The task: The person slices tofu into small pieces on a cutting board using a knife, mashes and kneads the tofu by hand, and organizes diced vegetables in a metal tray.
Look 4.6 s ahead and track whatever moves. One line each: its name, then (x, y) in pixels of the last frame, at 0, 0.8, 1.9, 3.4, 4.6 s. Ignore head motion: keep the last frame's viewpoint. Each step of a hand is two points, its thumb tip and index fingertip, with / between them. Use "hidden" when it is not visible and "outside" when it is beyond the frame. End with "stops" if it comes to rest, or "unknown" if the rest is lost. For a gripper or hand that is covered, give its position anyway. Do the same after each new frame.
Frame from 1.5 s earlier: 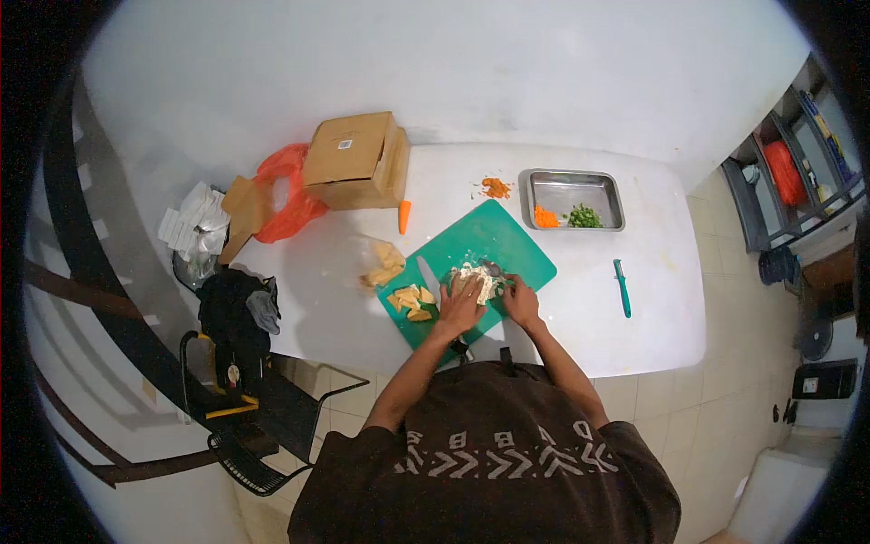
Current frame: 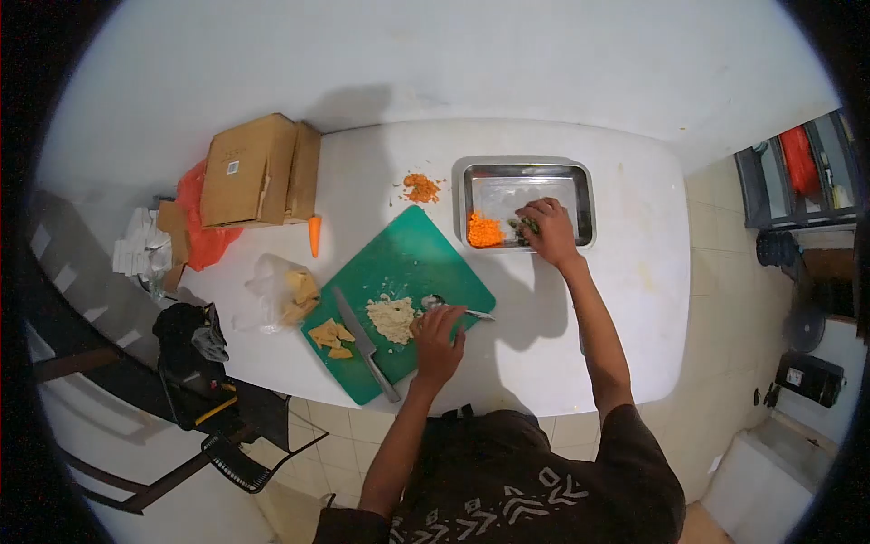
rectangular metal tray: (525, 204) (525, 204) (525, 202) (530, 232) (525, 282)
pile of chopped green vegetables: (527, 227) (529, 228) (528, 230) (530, 260) hidden
left hand: (459, 330)/(461, 308) (507, 234)/(511, 216) (494, 255)/(497, 240) (463, 239)/(459, 217) (487, 318)/(470, 290)
right hand: (524, 226)/(521, 212) (530, 222)/(530, 208) (523, 236)/(518, 224) (524, 266)/(529, 248) (504, 318)/(496, 300)

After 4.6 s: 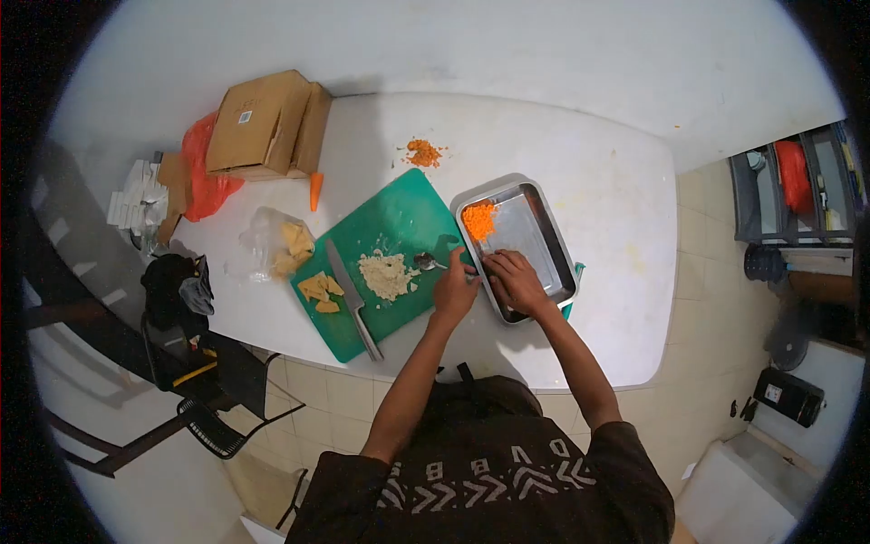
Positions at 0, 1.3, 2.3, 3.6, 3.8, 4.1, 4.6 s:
left hand: (477, 279)/(463, 249) (365, 298)/(397, 272) (280, 352)/(305, 293) (487, 282)/(469, 254) (496, 288)/(471, 258) (502, 296)/(475, 270) (506, 295)/(478, 268)
right hand: (493, 280)/(487, 260) (412, 309)/(413, 271) (325, 322)/(330, 279) (529, 266)/(529, 246) (542, 268)/(542, 249) (529, 281)/(520, 265) (510, 287)/(501, 268)

